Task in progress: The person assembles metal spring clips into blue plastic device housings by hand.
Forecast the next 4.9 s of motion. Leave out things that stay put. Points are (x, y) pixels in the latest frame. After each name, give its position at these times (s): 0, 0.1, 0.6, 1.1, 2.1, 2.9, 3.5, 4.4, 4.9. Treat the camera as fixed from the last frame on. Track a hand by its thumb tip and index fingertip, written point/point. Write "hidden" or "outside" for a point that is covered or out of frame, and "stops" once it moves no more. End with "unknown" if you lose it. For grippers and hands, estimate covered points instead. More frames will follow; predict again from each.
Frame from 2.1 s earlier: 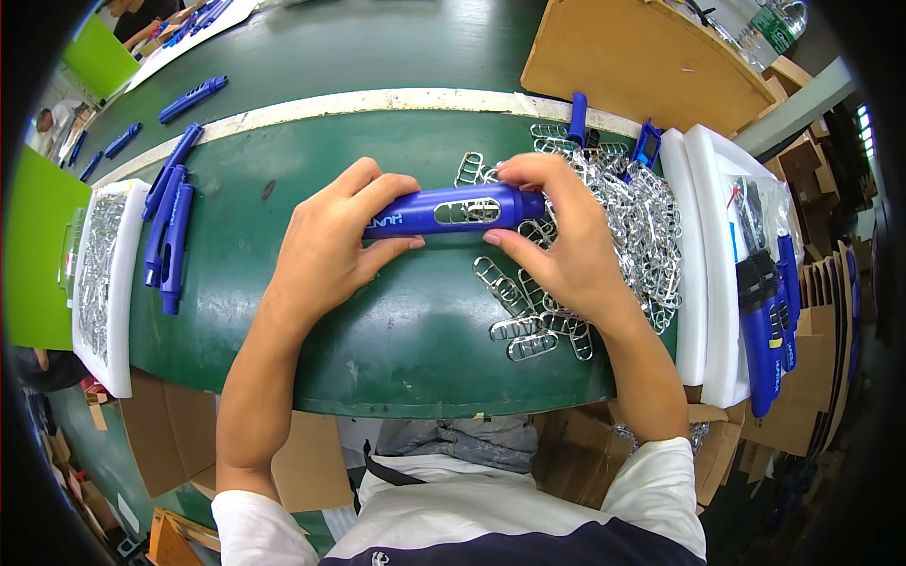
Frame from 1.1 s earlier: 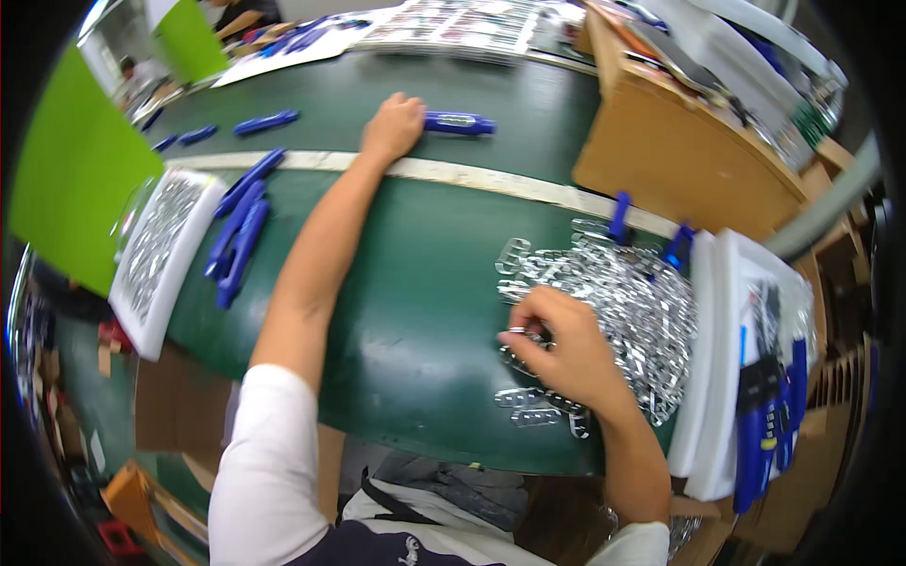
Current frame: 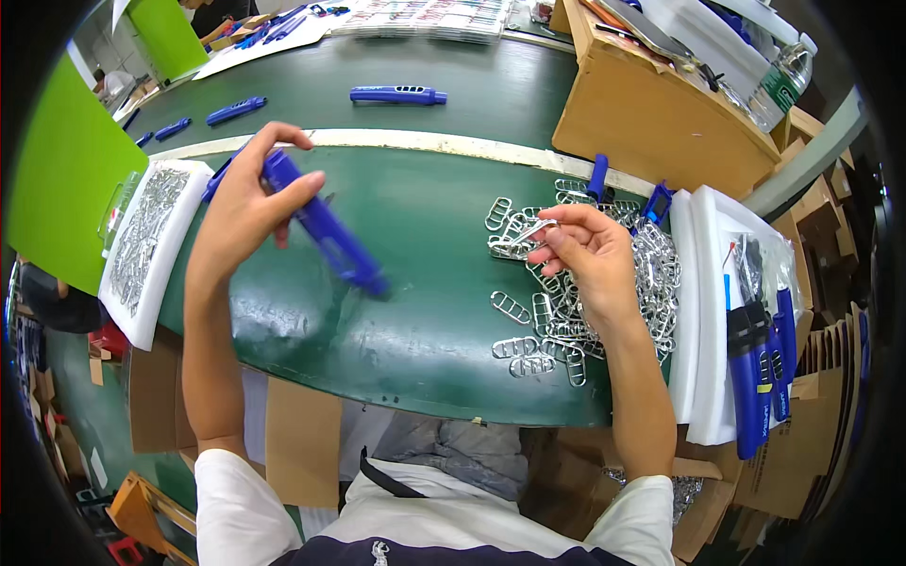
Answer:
blue plastic housing: (323, 221) (384, 216) (496, 243) (488, 232) (484, 236) (487, 233) (483, 235) (467, 270) (461, 268)
metal spring clip: (535, 231) (542, 231) (529, 227) (524, 236) (521, 243) (515, 234) (514, 240) (491, 273) (485, 274)
left hand: (319, 192)/(300, 173) (368, 159)/(347, 157) (454, 237)/(424, 235) (461, 247)/(436, 220) (463, 260)/(434, 233) (461, 257)/(433, 238) (456, 254)/(429, 232) (460, 293)/(473, 292) (460, 292)/(470, 292)
right hand: (549, 229)/(539, 211) (554, 230)/(544, 214) (548, 224)/(547, 212) (549, 252)/(549, 240) (541, 261)/(537, 249) (538, 242)/(548, 225) (533, 253)/(537, 245) (520, 283)/(519, 273) (510, 289)/(511, 282)

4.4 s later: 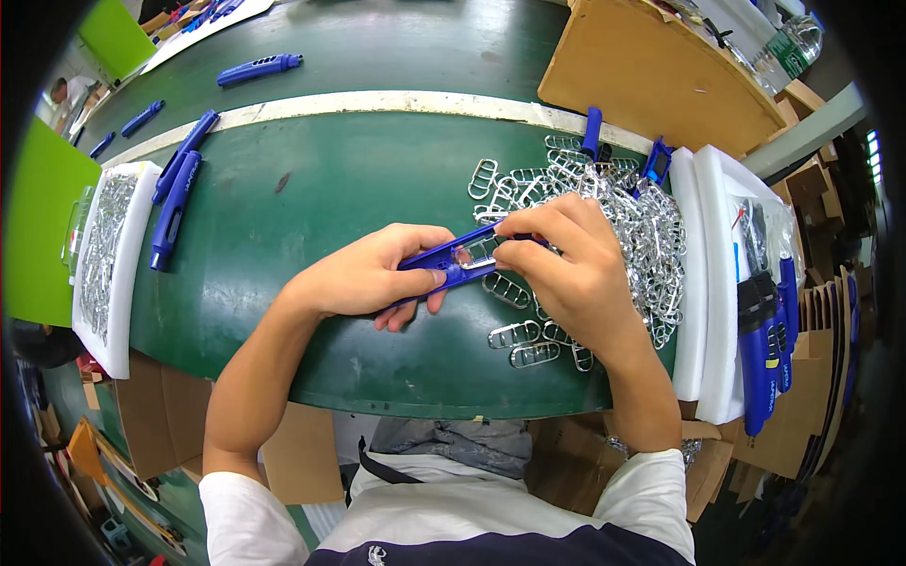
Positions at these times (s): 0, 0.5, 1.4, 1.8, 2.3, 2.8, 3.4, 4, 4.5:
blue plastic housing: (450, 260) (444, 257) (451, 262) (452, 265) (453, 251) (453, 256) (445, 223) (383, 151) (380, 53)
metal spring clip: (478, 255) (471, 255) (474, 260) (473, 264) (474, 248) (471, 253) (462, 226) (397, 139) (397, 51)
left hand: (443, 279)/(458, 274) (443, 278)/(454, 276) (451, 262)/(432, 287) (452, 263)/(430, 289) (448, 257)/(425, 263) (449, 264)/(421, 269) (415, 243)/(416, 202) (366, 184)/(369, 142) (374, 51)/(365, 60)
right hand: (513, 265)/(512, 254) (501, 271)/(502, 263) (495, 244)/(496, 218) (490, 244)/(488, 230) (496, 243)/(491, 216) (484, 252)/(484, 230) (499, 251)/(499, 205) (491, 294)/(494, 266) (494, 274)/(483, 264)

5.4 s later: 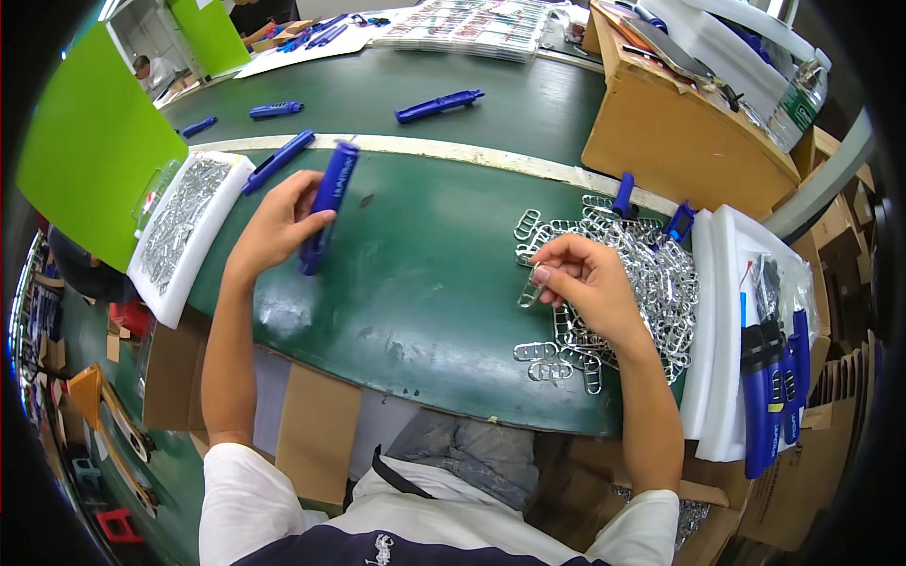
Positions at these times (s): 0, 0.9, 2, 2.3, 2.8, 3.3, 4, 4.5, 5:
blue plastic housing: (327, 207) (291, 184) (499, 262) (493, 255) (485, 245) (457, 245) (490, 246) (472, 236) (484, 197)
metal spring clip: (534, 286) (533, 276) (539, 333) (529, 315) (531, 309) (508, 308) (528, 308) (520, 300) (539, 284)
left hand: (329, 218)/(328, 188) (295, 190)/(285, 169) (445, 242)/(472, 222) (471, 225)/(492, 206) outside unknown
right hand: (535, 274)/(531, 265) (541, 256)/(540, 253) (538, 316)/(524, 233) (537, 297)/(538, 272) (527, 292)/(532, 268) (521, 292)/(526, 269) (530, 292)/(534, 271) (522, 291)/(525, 270) (547, 269)/(544, 252)

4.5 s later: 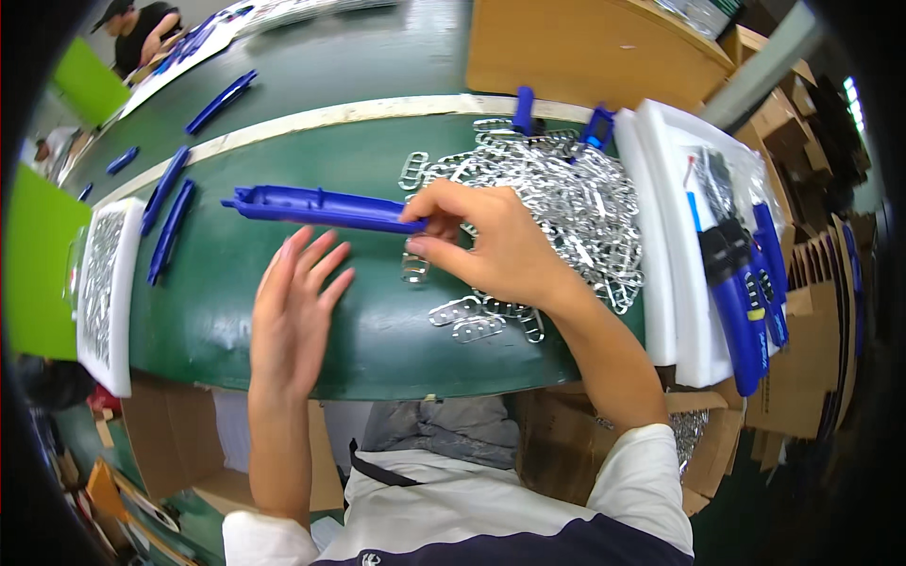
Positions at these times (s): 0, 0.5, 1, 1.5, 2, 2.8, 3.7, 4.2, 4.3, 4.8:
blue plastic housing: (326, 209) (344, 159) (376, 206) (390, 221) (385, 228) (391, 234) (386, 217) (377, 201) (379, 201) (355, 147)
metal spring clip: (415, 262) (433, 239) (454, 209) (427, 225) (427, 233) (427, 244) (420, 219) (417, 206) (419, 205) (378, 135)
left hand: (278, 245)/(310, 226) (319, 126)/(362, 127) (368, 176)/(405, 210) (388, 199)/(423, 225) (408, 242)/(404, 243) (401, 242)/(383, 250) (393, 240)/(380, 226) (345, 217)/(348, 185) (346, 217)/(350, 185) (333, 180)/(320, 154)
right hand: (413, 251)/(410, 226) (432, 219)/(423, 200) (456, 189)/(467, 171) (438, 212)/(452, 203) (436, 221)/(452, 219) (432, 234)/(436, 203) (440, 213)/(438, 192) (429, 226)/(428, 185) (430, 225)/(430, 184) (447, 195)/(460, 147)

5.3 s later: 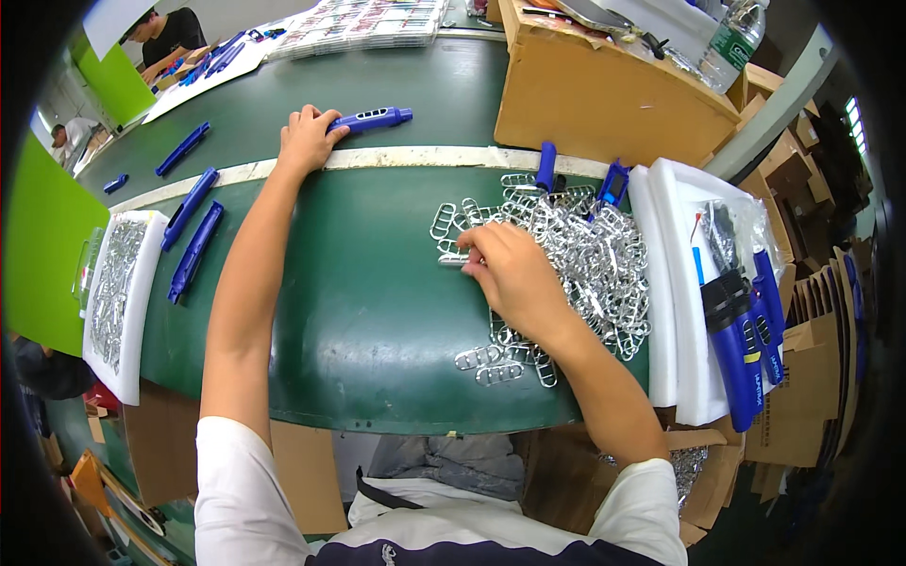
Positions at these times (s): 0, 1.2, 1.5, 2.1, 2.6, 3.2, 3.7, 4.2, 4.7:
blue plastic housing: (362, 122) (325, 136) stops
blue plastic housing: (195, 252) (375, 283) (442, 308) (418, 263) (428, 238) (432, 257) (436, 260) (431, 264) (427, 279)
metal spring clip: (372, 115) (247, 148) stops
metal spring clip: (457, 259) (494, 214) (488, 211) (496, 224) (471, 251) (451, 254) (456, 256) (452, 261) (446, 284)
left hand: (345, 127)/(336, 115) (332, 302)/(380, 290) (404, 326)/(439, 324) (397, 257)/(397, 265) (418, 260)/(416, 251) (433, 278)/(427, 280) (435, 279)/(427, 280) (436, 279)/(421, 277) (426, 278)/(406, 284)
right hand: (470, 264)/(468, 249) (477, 234)/(466, 213) (485, 223)/(467, 224) (489, 244)/(490, 211) (482, 247)/(487, 222) (463, 255)/(474, 246) (467, 248)/(482, 242) (463, 254)/(479, 257) (451, 274)/(468, 254)

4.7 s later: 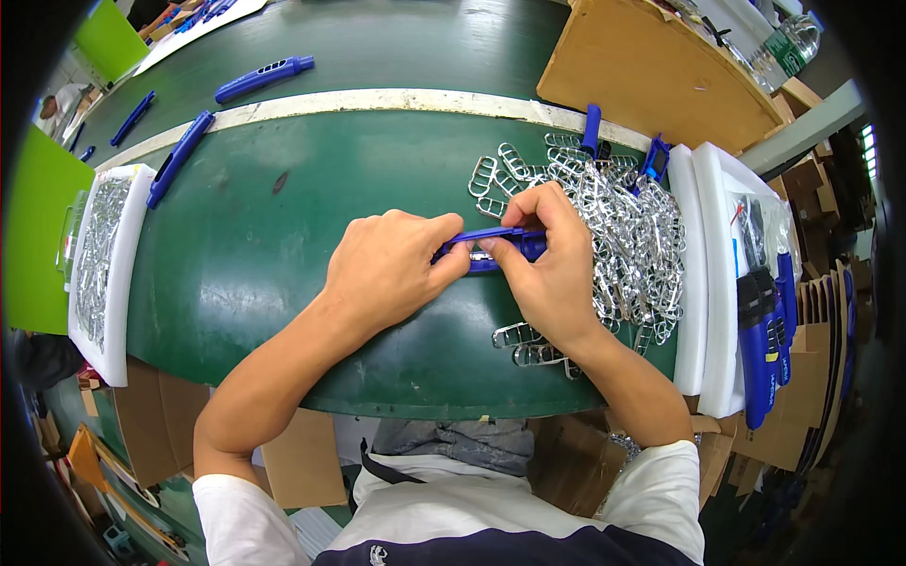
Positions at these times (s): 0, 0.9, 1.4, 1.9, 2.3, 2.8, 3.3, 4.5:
blue plastic housing: (470, 250) (456, 243) (460, 245) (460, 249) (457, 237) stops
metal spring clip: (481, 253) (469, 240) (473, 243) (475, 245) (477, 231) (480, 239) stops
left hand: (457, 246)/(433, 250) (450, 251)/(419, 248) (455, 250)/(425, 249) (454, 253)/(423, 259) (425, 248)/(419, 221) (468, 271)/(416, 208) (469, 268)/(415, 216) (405, 170)/(419, 175)
right hand: (488, 242)/(512, 222) (491, 248)/(493, 217) (494, 242)/(498, 222) (495, 245)/(500, 227) (490, 259)/(493, 209) (489, 264)/(490, 211) unknown

